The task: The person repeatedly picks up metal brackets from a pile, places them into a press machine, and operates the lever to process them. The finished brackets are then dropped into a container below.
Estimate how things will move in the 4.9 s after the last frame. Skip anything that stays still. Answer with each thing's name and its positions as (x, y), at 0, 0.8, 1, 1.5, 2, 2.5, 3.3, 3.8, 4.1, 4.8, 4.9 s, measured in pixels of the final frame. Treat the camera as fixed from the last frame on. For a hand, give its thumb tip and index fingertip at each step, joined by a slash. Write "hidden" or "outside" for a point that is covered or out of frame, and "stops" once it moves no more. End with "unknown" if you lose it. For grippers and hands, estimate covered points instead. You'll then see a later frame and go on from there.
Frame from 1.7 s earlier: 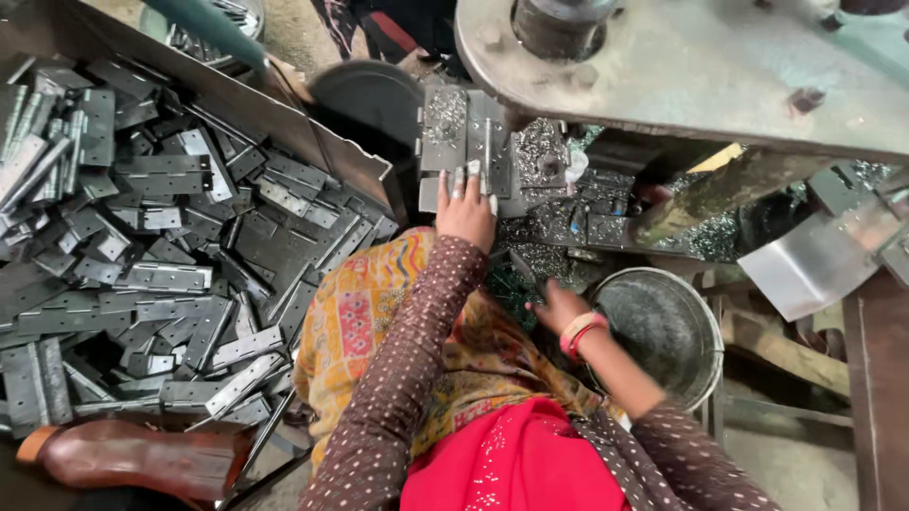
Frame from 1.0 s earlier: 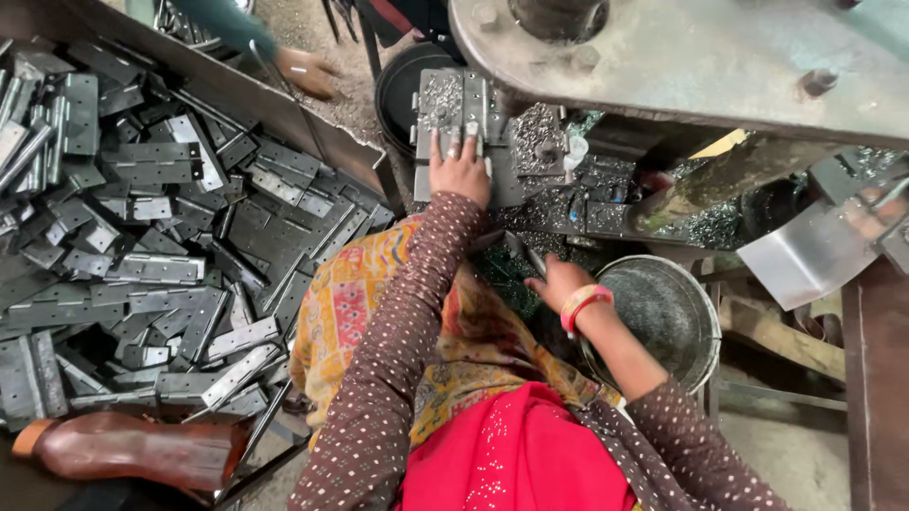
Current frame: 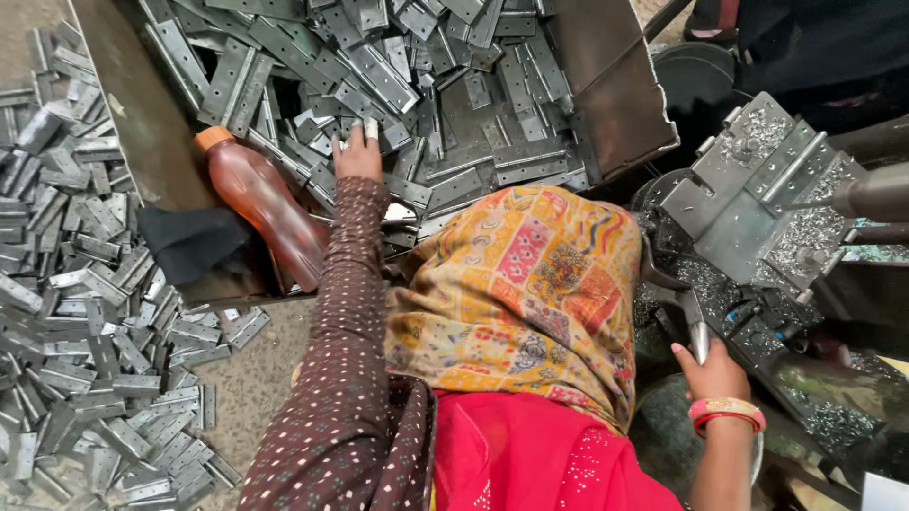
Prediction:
steel press lever handle: (697, 332) (699, 329) (701, 326) (680, 326) (677, 324) (647, 326) (648, 324) (632, 329) (666, 322) (692, 307) (695, 319)
steel hinge bracket: (790, 170) (790, 170) (790, 170) (790, 170) (790, 170) (811, 157) hidden hidden hidden hidden hidden
steel hinge bracket: (396, 189) (406, 193) (409, 152) (709, 149) (750, 244) (787, 219) (795, 202) (797, 191) (818, 177) (788, 217) (777, 254)
left hand: (374, 144)/(372, 126) (391, 155)/(387, 146) (393, 157)/(398, 147) (598, 171)/(616, 159) (683, 280)/(665, 249) (706, 250)/(701, 226) (716, 236)/(706, 219) (719, 239)/(698, 234) (721, 228)/(723, 219) (689, 265)/(690, 252) (688, 280)/(682, 270)
right hand: (676, 347)/(704, 359) (678, 343)/(706, 351) (680, 340)/(706, 349) (661, 337)/(687, 343) (656, 335)/(684, 340) (636, 337)/(652, 341) (629, 342)/(646, 343) (624, 345)/(641, 345) (645, 337)/(666, 344) (699, 323)/(719, 327) (713, 325)/(732, 327)

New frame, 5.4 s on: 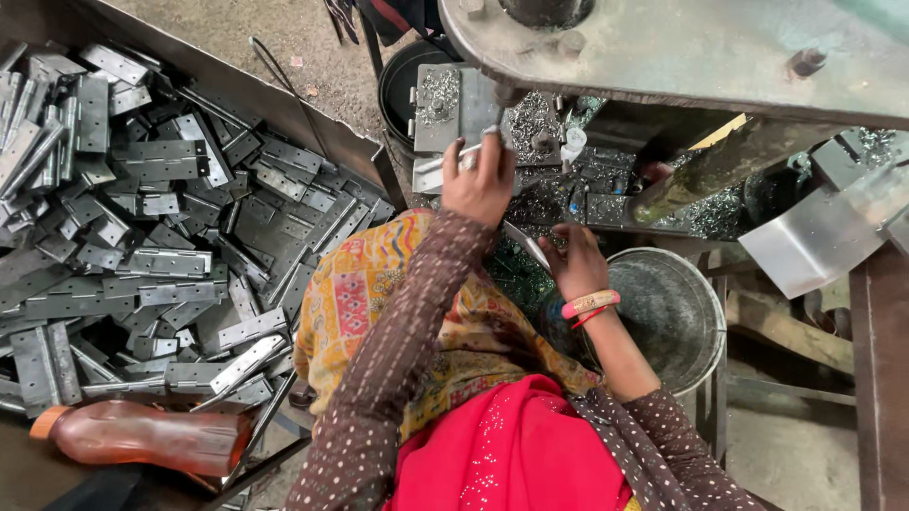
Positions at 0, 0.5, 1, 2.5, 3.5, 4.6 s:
steel press lever handle: (533, 248) (532, 248) (525, 247) (523, 270) (527, 271) (523, 248)
steel hinge bracket: (452, 166) (459, 151) (482, 162) (483, 117) hidden hidden
left hand: (501, 162)/(498, 153) (467, 197)/(443, 176) (487, 205)/(478, 183) (492, 176)/(484, 176) (440, 230)/(440, 210) (360, 251)/(343, 228)
right hand: (542, 240)/(559, 231) (541, 247)/(554, 241) (536, 251)/(549, 246) (530, 289)/(546, 278) (525, 287)/(545, 269) (471, 439)/(462, 427)

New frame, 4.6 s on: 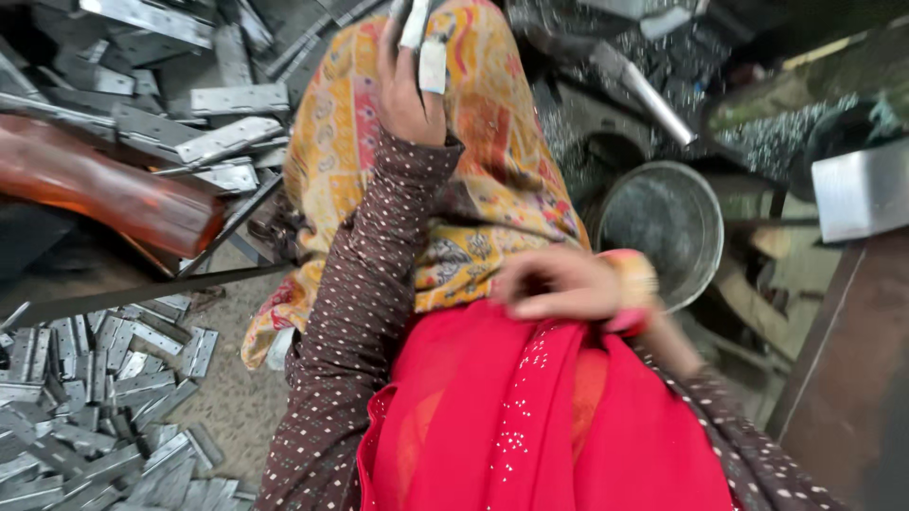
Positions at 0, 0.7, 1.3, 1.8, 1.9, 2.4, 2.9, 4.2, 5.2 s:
steel press lever handle: (655, 102) (655, 102) (655, 102) (655, 102) (655, 102) (655, 102) (655, 102) (571, 151) (588, 137)
steel hinge bracket: (239, 99) (239, 99) (239, 99) (222, 111) (219, 116) outside outside outside outside
left hand: (426, 62)/(410, 20) (412, 53)/(385, 5) (254, 32)/outside (165, 80)/(145, 53) (169, 98)/(153, 74) (248, 31)/(251, 9) (560, 33)/(551, 15) (589, 0)/outside (581, 1)/outside
right hand: (527, 320)/(512, 305) (483, 262)/(472, 264) (472, 223)/(462, 237) (463, 213)/(450, 229) (462, 211)/(448, 228) (445, 227)/(429, 241) (487, 243)/(475, 234) (560, 174)/(583, 165) (564, 168)/(591, 160)

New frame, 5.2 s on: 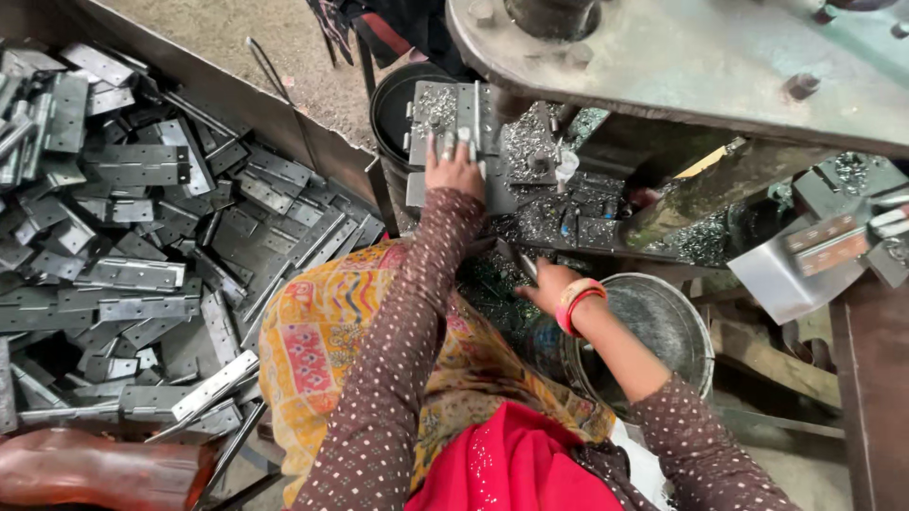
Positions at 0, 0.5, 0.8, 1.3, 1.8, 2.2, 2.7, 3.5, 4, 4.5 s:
steel press lever handle: (528, 267) (518, 281) (544, 276) (539, 272) (544, 279) (521, 273) (535, 268) (518, 287) (522, 284) (534, 269)
steel hinge bracket: (476, 121) (472, 120) (495, 198) (456, 181) (473, 177) (482, 163) (484, 144) (477, 127) (476, 109) (476, 108)
left hand: (475, 185)/(474, 181) (478, 175)/(469, 176) (496, 235)/(491, 225) (512, 168)/(506, 156) (478, 220)/(459, 194) (484, 203)/(472, 196) (493, 183)/(477, 178) (485, 183)/(478, 186) (473, 169)/(467, 171) (344, 238)/(334, 221)
right hand: (521, 295)/(543, 281) (520, 296)/(539, 282) (553, 252)/(571, 239) (558, 253)/(575, 241) (552, 255)/(567, 243) (522, 292)/(547, 273) (529, 298)/(549, 280) (517, 304)/(536, 294) (519, 300)/(535, 290) (524, 288)/(551, 278)

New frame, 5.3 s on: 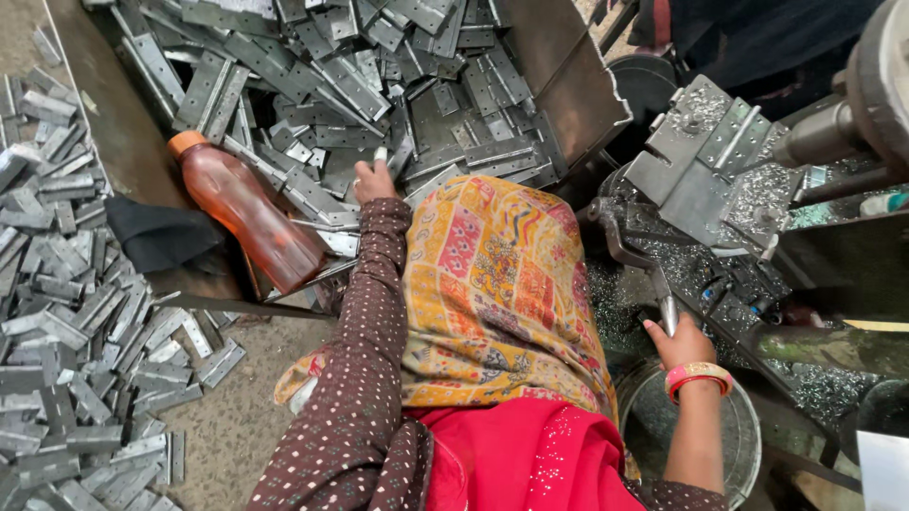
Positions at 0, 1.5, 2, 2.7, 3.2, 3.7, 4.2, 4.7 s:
steel press lever handle: (666, 308) (669, 317) (672, 311) (669, 309) (665, 309) (642, 314) (649, 322) (654, 319)
steel hinge bracket: (737, 138) (737, 138) (746, 130) (755, 113) hidden hidden hidden hidden
steel hinge bracket: (378, 173) (704, 193) (734, 194) (741, 174) (753, 166) (784, 168) (784, 168) (779, 146)
left hand: (383, 162)/(374, 165) (651, 225)/(647, 196) (694, 224)/(691, 202) (696, 213)/(690, 198) (695, 215)/(679, 208) (689, 322)/(694, 349) (689, 283)/(695, 259) (731, 193)/(704, 189)
right hand: (647, 322)/(673, 332) (650, 331)/(676, 335) (653, 325)/(676, 331) (648, 323)/(670, 327) (640, 326)/(664, 329) (639, 348)/(636, 353) (634, 333)/(649, 339) (648, 332)/(664, 343)

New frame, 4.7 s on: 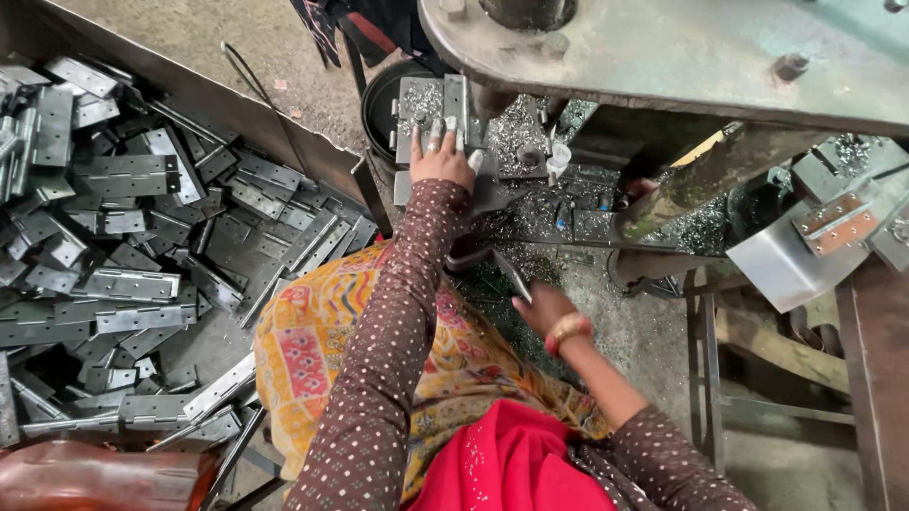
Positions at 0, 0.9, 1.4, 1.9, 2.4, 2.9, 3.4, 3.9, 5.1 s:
steel press lever handle: (516, 281) (519, 288) (526, 275) (523, 273) (531, 278) (513, 288) (512, 283) (520, 266) (533, 263)
steel hinge bracket: (463, 112) (467, 128) (490, 210) (451, 178) (475, 182) (466, 168) (464, 147) (463, 134) (458, 115)
left hand: (475, 159)/(462, 166) (470, 178)/(460, 181) (493, 238)/(491, 227) (483, 189)/(470, 174) (475, 231)/(463, 219) (466, 214)/(455, 205) (468, 184)/(461, 173) (469, 188)/(464, 187) (365, 206)/(363, 199)
right hand: (516, 296)/(538, 293) (517, 300)/(538, 296) (544, 254)/(564, 239) (539, 257)/(560, 244) (539, 260)/(555, 247) (507, 310)/(527, 296) (512, 303)/(533, 292) (515, 295)/(537, 282) (524, 286)/(552, 277)

